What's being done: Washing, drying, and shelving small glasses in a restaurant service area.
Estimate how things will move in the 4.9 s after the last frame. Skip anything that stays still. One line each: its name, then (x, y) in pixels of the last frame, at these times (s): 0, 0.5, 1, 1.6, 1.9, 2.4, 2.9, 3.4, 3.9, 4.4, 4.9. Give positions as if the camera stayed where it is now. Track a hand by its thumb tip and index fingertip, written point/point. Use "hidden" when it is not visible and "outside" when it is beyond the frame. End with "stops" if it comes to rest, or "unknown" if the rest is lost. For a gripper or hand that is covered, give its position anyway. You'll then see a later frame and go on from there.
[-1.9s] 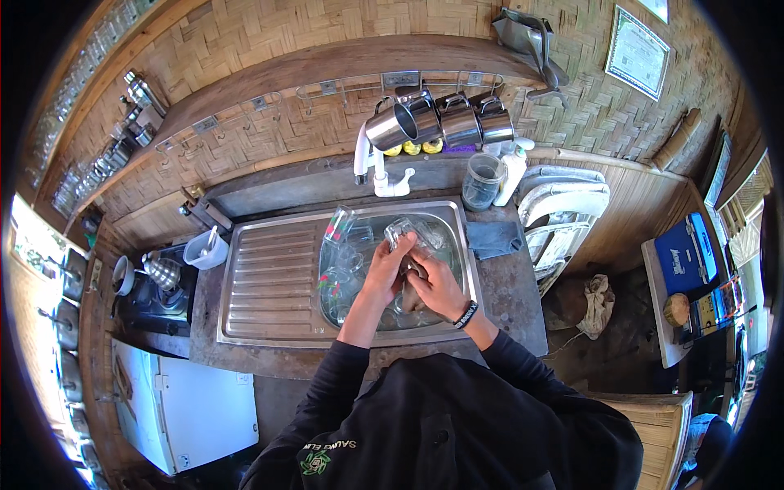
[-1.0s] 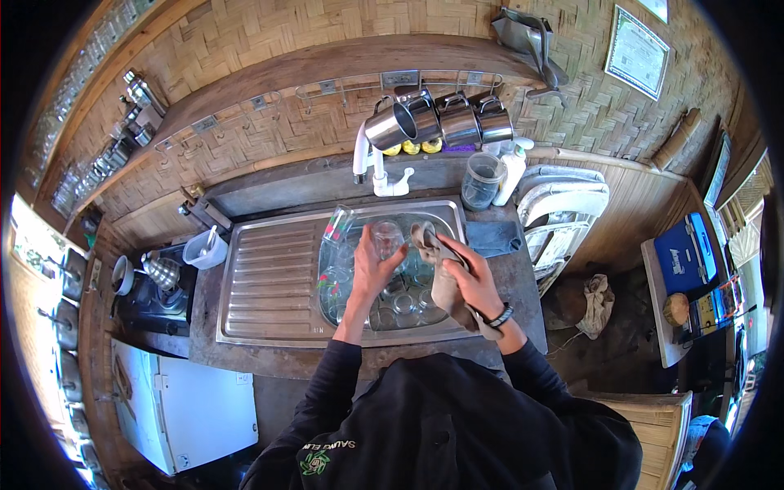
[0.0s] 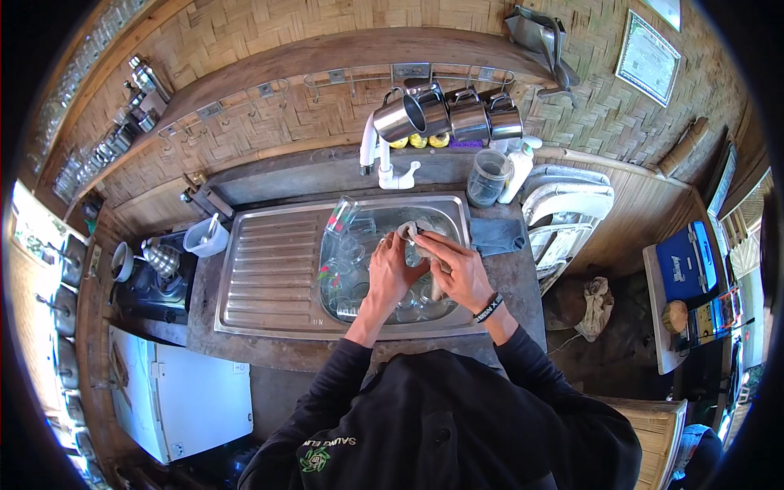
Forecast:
small clear glass: (414, 250) (417, 254) (411, 247) (408, 248) (421, 251) (410, 248) (410, 242) (414, 239) (419, 245) (420, 242) (433, 127)
beige drying cloth: (431, 260) (430, 252) (431, 255) (429, 257) (434, 244) (430, 260) (481, 247) (491, 241) (499, 255) stops
left hand: (426, 260)/(409, 232) (429, 267)/(417, 237) (420, 263)/(407, 232) (421, 260)/(411, 230) (431, 266)/(418, 234) (424, 261)/(415, 232) (428, 254)/(411, 227) (433, 251)/(417, 226) (435, 255)/(422, 234) (436, 256)/(428, 230) (414, 167)/(403, 120)
right hand: (435, 260)/(420, 236) (436, 249)/(422, 231) (440, 248)/(431, 228) (435, 252)/(421, 235) (440, 240)/(431, 221) (436, 256)/(422, 238) (484, 249)/(481, 233) (480, 266)/(485, 242) (446, 265)/(449, 239) (430, 271)/(433, 234) (442, 168)/(447, 122)

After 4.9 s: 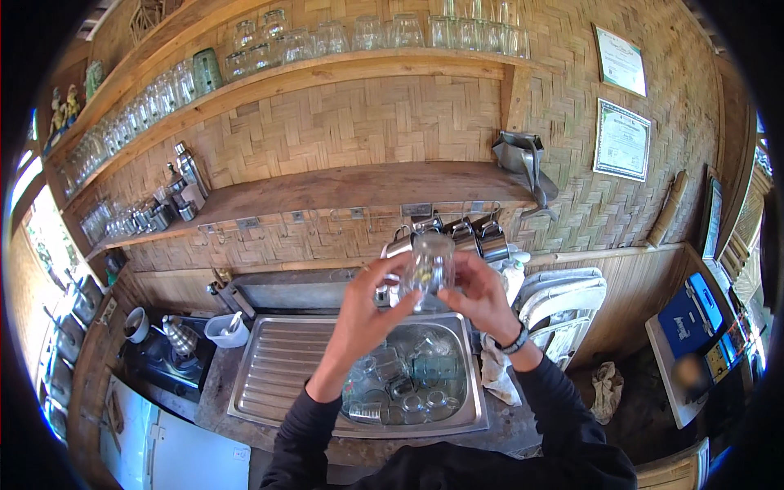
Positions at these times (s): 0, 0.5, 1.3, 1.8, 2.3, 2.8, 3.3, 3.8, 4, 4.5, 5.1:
small clear glass: (431, 263) (392, 67) outside outside outside outside outside hidden hidden hidden hidden
left hand: (417, 296)/(409, 259) (381, 88)/(370, 68) outside (382, 2)/outside (377, 4)/(371, 2) (379, 5)/(368, 4) (376, 6)/(363, 3) (383, 14)/(381, 15) (375, 80)/(369, 79) (399, 294)/(400, 290) (360, 380)/(360, 378)
right hand: (439, 296)/(442, 258) (398, 89)/(407, 70) outside outside (380, 1)/outside (378, 2)/outside outside (402, 9)/(415, 2) (397, 70)/(403, 55) (407, 290)/(401, 272) (414, 397)/(414, 389)

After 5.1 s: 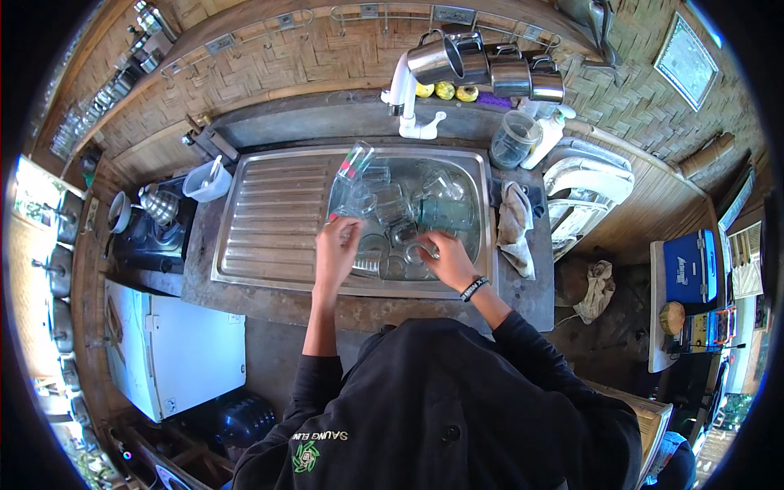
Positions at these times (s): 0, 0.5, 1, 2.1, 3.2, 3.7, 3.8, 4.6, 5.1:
tall glass with pink and green print: (339, 227) (333, 232) (336, 230) (357, 215) (388, 206) (378, 181) (379, 178) (389, 181) (391, 183)
ribbed clear glass: (366, 262) (366, 262) (365, 262) (392, 233) (403, 233) (395, 230) stops
left hand: (358, 226)/(358, 223) (340, 237)/(313, 226) (343, 242)/(321, 226) (359, 230)/(342, 214) (387, 227)/(377, 199) (377, 202)/(369, 173) (375, 198)/(370, 169) (382, 199)/(384, 170) (382, 201)/(381, 172)
right hand: (421, 251)/(421, 241) (405, 268)/(409, 256) (372, 281)/(375, 248) (395, 251)/(401, 224) (408, 249)/(406, 221) stops

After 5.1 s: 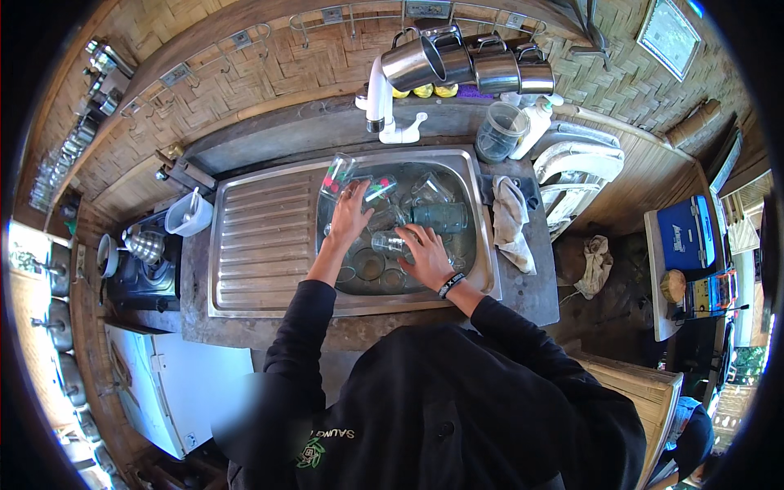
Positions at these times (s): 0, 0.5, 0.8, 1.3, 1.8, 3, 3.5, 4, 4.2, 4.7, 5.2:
beige drying cloth: (510, 223) (510, 223) (510, 223) (510, 223) (510, 223) (510, 223) (514, 213) (514, 211) (503, 225) (448, 266) (410, 268)
small clear glass: (344, 272) (344, 272) (344, 272) (342, 268) (341, 266) (364, 225) (363, 229) (380, 240) (388, 237) (390, 232) (394, 229)
left hand: (371, 211)/(366, 180) (355, 210)/(350, 193) (353, 258)/(340, 240) (353, 282)/(345, 251) (352, 279)/(345, 251) (373, 249)/(351, 211) (376, 252)/(350, 217) (370, 237)/(374, 227) (377, 234)/(380, 229) (395, 230)/(383, 223) (414, 240)/(383, 212)
right hand: (404, 260)/(399, 229) (404, 259)/(399, 230) (405, 259)/(400, 229) (403, 261)/(398, 228) (402, 262)/(397, 228) (439, 254)/(447, 219) (498, 226)/(506, 205) (505, 219)/(520, 196) (499, 222)/(512, 203) (417, 267)/(412, 242) (410, 266)/(405, 234)

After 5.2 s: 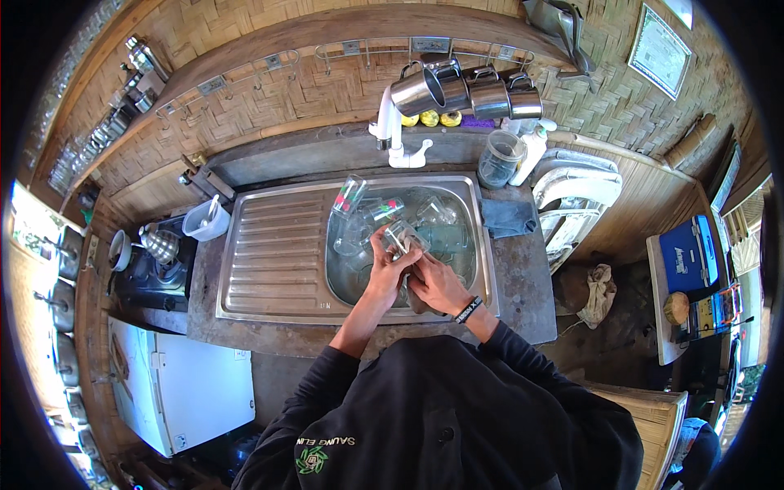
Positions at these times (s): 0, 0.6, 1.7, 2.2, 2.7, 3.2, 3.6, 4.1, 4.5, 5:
beige drying cloth: (413, 279) (422, 277) (434, 281) (425, 268) (426, 272) (422, 271) (434, 270) (427, 273) (434, 277) (434, 272)
small clear glass: (399, 240) (406, 233) (408, 244) (410, 230) (415, 226) (409, 232) (417, 223) (411, 229) (415, 225) (420, 224)
left hand: (418, 252)/(391, 227) (408, 235)/(403, 221) (412, 220)/(412, 231) (399, 213)/(423, 218) (401, 211)/(425, 217) (412, 209)/(419, 226) (401, 213)/(431, 219) (414, 217)/(421, 228) (402, 215)/(426, 215) (413, 213)/(430, 222)
right hand: (413, 278)/(410, 248) (415, 267)/(409, 239) (416, 271)/(413, 233) (421, 256)/(415, 229) (425, 250)/(417, 223) (417, 261)/(416, 220) (430, 248)/(415, 226) (420, 260)/(416, 222) (438, 240)/(420, 231) (431, 246)/(421, 220)

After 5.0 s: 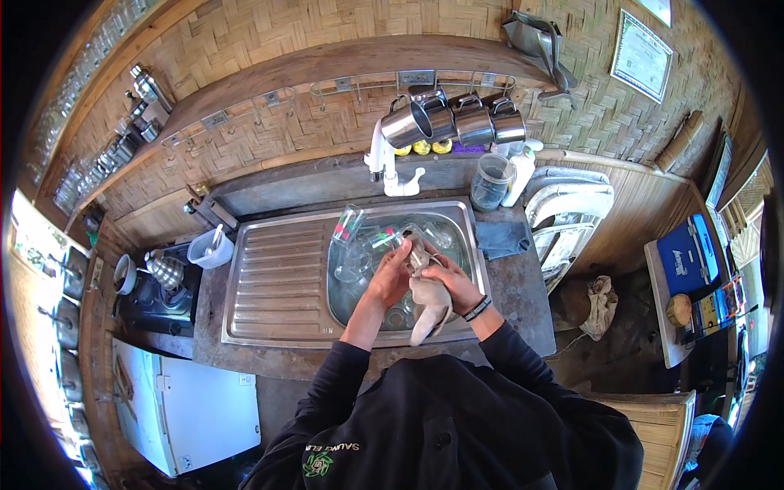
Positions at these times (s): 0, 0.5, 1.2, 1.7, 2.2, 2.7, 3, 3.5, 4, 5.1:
beige drying cloth: (429, 296) (426, 289) (429, 303) (421, 303) (430, 295) (433, 301) (433, 301) (437, 303) (427, 302) (453, 300)
small clear glass: (414, 251) (410, 255) (414, 253) (408, 260) (415, 252) (417, 254) (419, 256) (422, 255) (412, 258) (379, 241)
left hand: (407, 242)/(424, 249) (397, 241)/(412, 247) (393, 244)/(422, 240) (412, 243)/(417, 257) (405, 241)/(419, 248) (404, 247)/(421, 251) (405, 245)/(423, 248) (412, 244)/(429, 252) (415, 248)/(425, 255) (379, 237)/(390, 232)
right hand: (425, 272)/(415, 248) (420, 277)/(416, 247) (427, 271)/(411, 266) (417, 286)/(414, 249) (428, 272)/(420, 251) (431, 273)/(420, 253) (431, 275)/(419, 251) (435, 274)/(416, 262) (427, 280)/(419, 250) (453, 283)/(433, 264)

